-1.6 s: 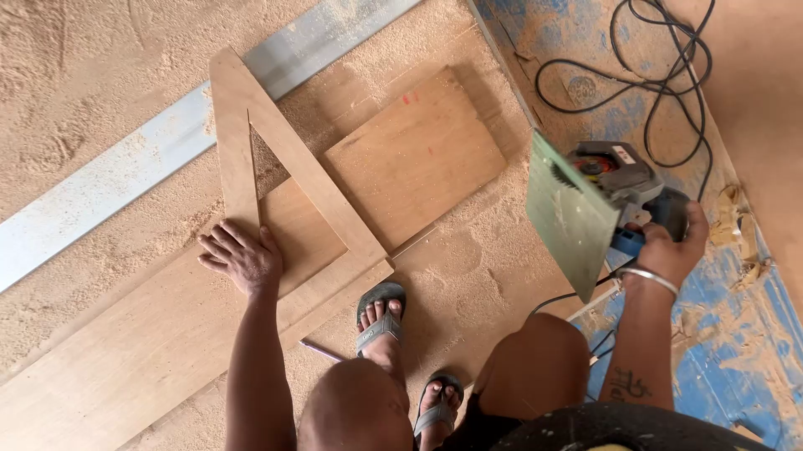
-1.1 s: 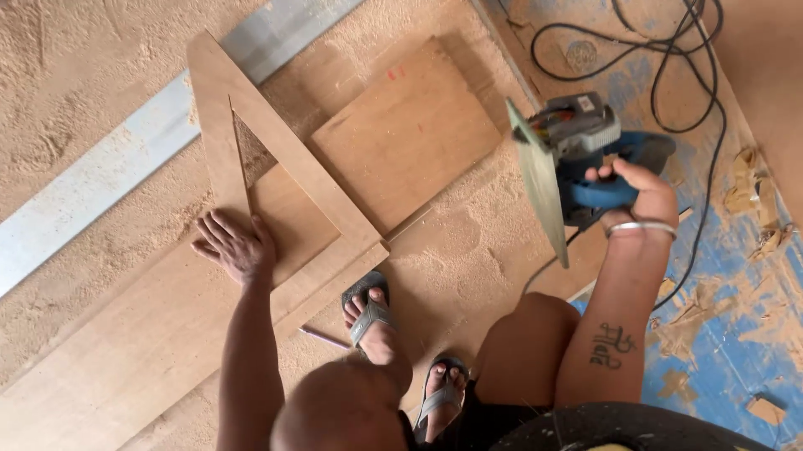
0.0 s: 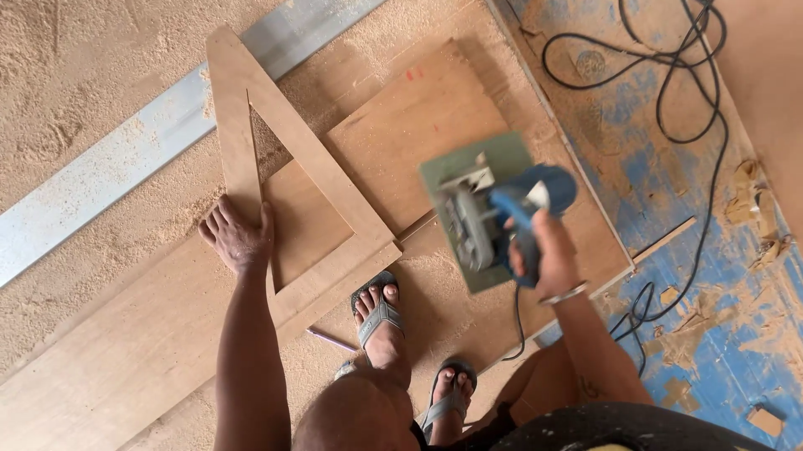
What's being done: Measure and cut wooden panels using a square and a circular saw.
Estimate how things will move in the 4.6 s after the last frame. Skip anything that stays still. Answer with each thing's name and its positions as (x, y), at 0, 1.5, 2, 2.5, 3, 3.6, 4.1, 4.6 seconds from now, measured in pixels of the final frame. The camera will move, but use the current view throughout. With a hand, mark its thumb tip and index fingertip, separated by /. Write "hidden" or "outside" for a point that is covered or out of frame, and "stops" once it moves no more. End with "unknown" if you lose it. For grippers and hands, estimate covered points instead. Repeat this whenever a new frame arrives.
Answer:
blue circular saw with green base plate: (492, 213) (485, 220) (469, 214) (459, 196) (455, 183) (449, 159) (433, 148) (415, 123)
wooden triangular square: (295, 188) (282, 182) (280, 184) (284, 188) (284, 198) (294, 202) stops
left hand: (266, 204)/(215, 196) (256, 196)/(215, 198) (255, 198)/(214, 199) (255, 198)/(210, 197) (261, 207)/(220, 209) (271, 212)/(227, 211) stops
right hand: (549, 216)/(513, 224) (477, 280)/(480, 271) (459, 277)/(463, 268) (447, 260)/(452, 253) (439, 245)/(444, 239) (426, 220)/(436, 217) (411, 204)/(422, 201) (397, 179)/(410, 176)

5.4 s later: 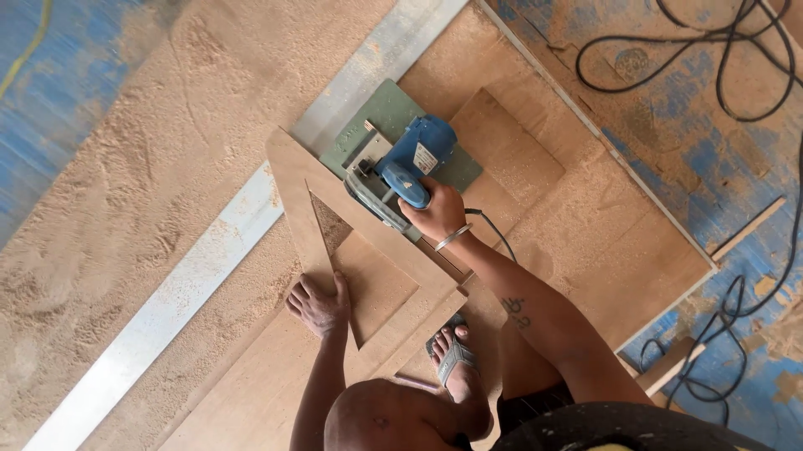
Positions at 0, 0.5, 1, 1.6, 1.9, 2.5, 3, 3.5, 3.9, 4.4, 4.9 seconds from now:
blue circular saw with green base plate: (398, 159) (436, 159) (592, 193) (681, 244) (688, 252) stops
wooden triangular square: (356, 261) (364, 254) (358, 254) (361, 256) (367, 256) (378, 254) (385, 251) (388, 240) (397, 253) stops
stack of short plywood pieces: (489, 163) (489, 163) (489, 163) (489, 163) (489, 163) (489, 163) (483, 190) (471, 188) (427, 246) (446, 237) (482, 217)
left hand: (337, 273)/(301, 275) (347, 262)/(311, 263) (341, 265)/(308, 265) (345, 267)/(314, 274) (349, 266)/(318, 267) (358, 270)/(325, 269) (362, 268)/(331, 268) (366, 263)/(333, 262) (374, 265)/(340, 258) (374, 265)/(342, 261) (371, 267)/(342, 265)
right hand: (399, 200)/(410, 195) (456, 189)/(459, 182) (651, 178)/(636, 189) (696, 279)/(692, 287) (679, 285)/(666, 299) (713, 357)/(719, 350) (531, 159)/(578, 129) (544, 157)/(601, 130) (545, 194)/(592, 196) (515, 214)/(549, 194) (542, 211)/(584, 184)

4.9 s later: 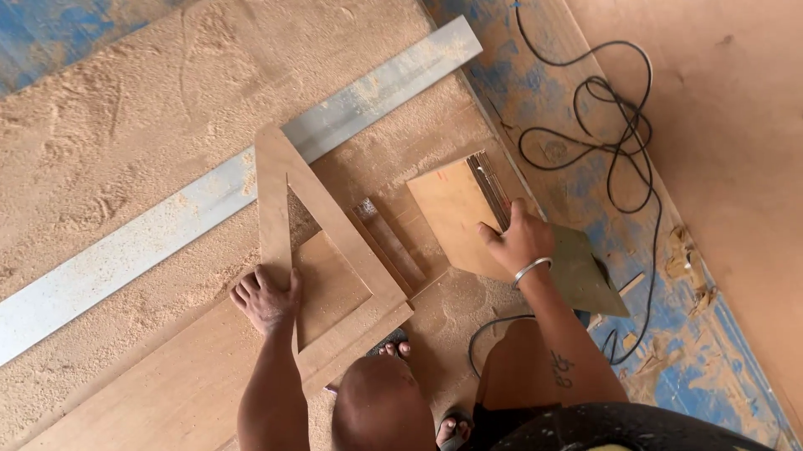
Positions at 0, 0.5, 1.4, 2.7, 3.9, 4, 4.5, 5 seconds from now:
right hand: (480, 227)/(512, 210) (468, 231)/(492, 216) (471, 236)/(496, 220) (471, 239)/(499, 223) (475, 230)/(501, 214) stops

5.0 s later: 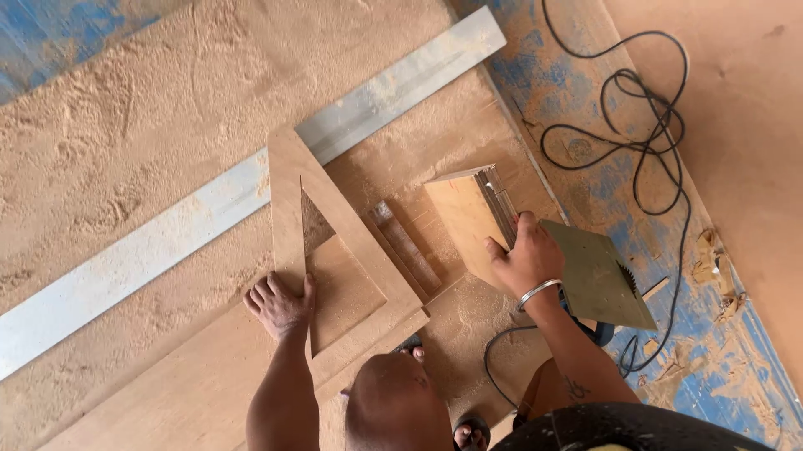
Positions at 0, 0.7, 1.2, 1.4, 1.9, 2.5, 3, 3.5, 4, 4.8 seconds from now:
wooden triangular square: (333, 266) (330, 274) (329, 265) (321, 264) (317, 275) (312, 260) (295, 247) (302, 253) (301, 269) (294, 257)
stack of short plywood pieces: (474, 222) (468, 217) (473, 206) (472, 197) (485, 161) (214, 82) (59, 132) (82, 145) stops
left hand: (309, 278)/(268, 273) (307, 279)/(265, 277) (298, 274)/(259, 275) (290, 277)/(250, 279) (288, 281)/(242, 282) (280, 264)/(235, 264) (269, 258)/(229, 261) (271, 259)/(232, 261) (272, 273)/(224, 276) (357, 318)/(315, 291)
right hand: (489, 242)/(518, 224) (481, 235)/(511, 219) (481, 228)/(512, 203) (481, 225)/(510, 200) (502, 200)/(516, 172) (208, 129)/(221, 92) (6, 72)/(17, 67) (297, 184)/(299, 159) (406, 227)/(418, 173) (398, 220)/(413, 162)

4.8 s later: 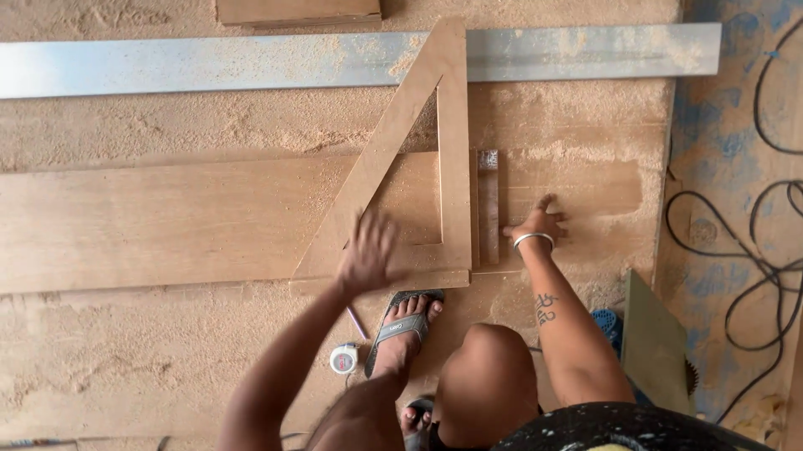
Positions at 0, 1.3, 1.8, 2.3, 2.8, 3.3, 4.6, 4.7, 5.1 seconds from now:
wooden triangular square: (408, 182) (176, 314) (150, 359) (156, 342) stops
stack of long plywood panels: (201, 225) (201, 225) (201, 225) (201, 225) (201, 225) (245, 203) (153, 231) (159, 223) (244, 190)
left hand: (412, 273)/(397, 223) (265, 366)/(219, 350) (252, 359)/(199, 358) (423, 175)/(403, 135) (442, 169)/(421, 155) (443, 171)/(430, 156) (420, 201)/(397, 162) (418, 191)/(377, 179) (413, 202)/(365, 179)
right hand: (503, 228)/(557, 191) (518, 235)/(573, 201) (527, 224)/(581, 191) (528, 223)/(584, 190) (526, 220)/(581, 189) (538, 213)/(573, 193) (450, 152)/(462, 171) (453, 158)/(467, 182) (461, 144)/(471, 170)

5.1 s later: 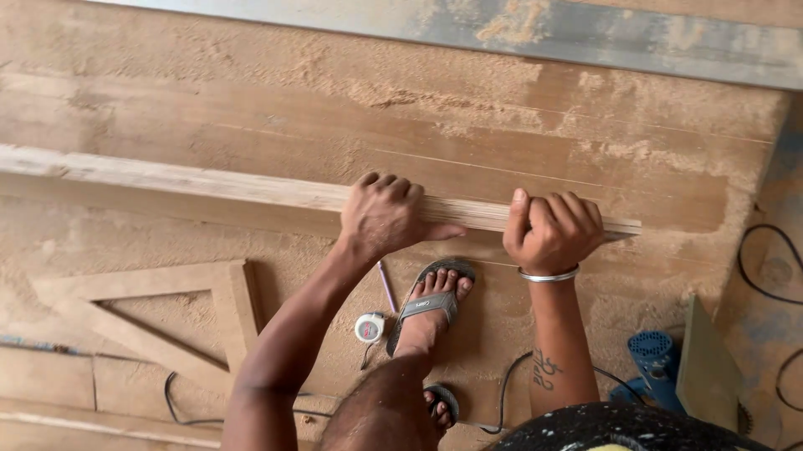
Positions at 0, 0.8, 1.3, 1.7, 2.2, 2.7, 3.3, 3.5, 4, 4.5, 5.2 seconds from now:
stack of long plywood panels: (276, 194) (291, 215) (294, 222) (268, 213) (240, 210) (229, 219) (216, 227) (225, 219) (227, 224) (222, 220) (264, 202)
left hand: (459, 241)/(409, 206) (425, 237)/(395, 195) (138, 208)/(118, 245) (158, 218)/(169, 215) (162, 225)/(166, 212) (164, 245)/(176, 253) (188, 272)/(194, 270) (198, 263)/(205, 258) (191, 268)/(225, 264) (179, 260)/(220, 259) (229, 241)/(255, 266)
right hand: (525, 187)/(531, 213) (445, 233)/(465, 195) (510, 243)/(497, 218) (515, 245)/(498, 225) (517, 249)/(504, 220) (510, 287)/(487, 244) (538, 219)/(565, 212) (546, 204)/(555, 223) (561, 204)/(563, 215) (577, 210)/(575, 217) (596, 169)/(606, 204)

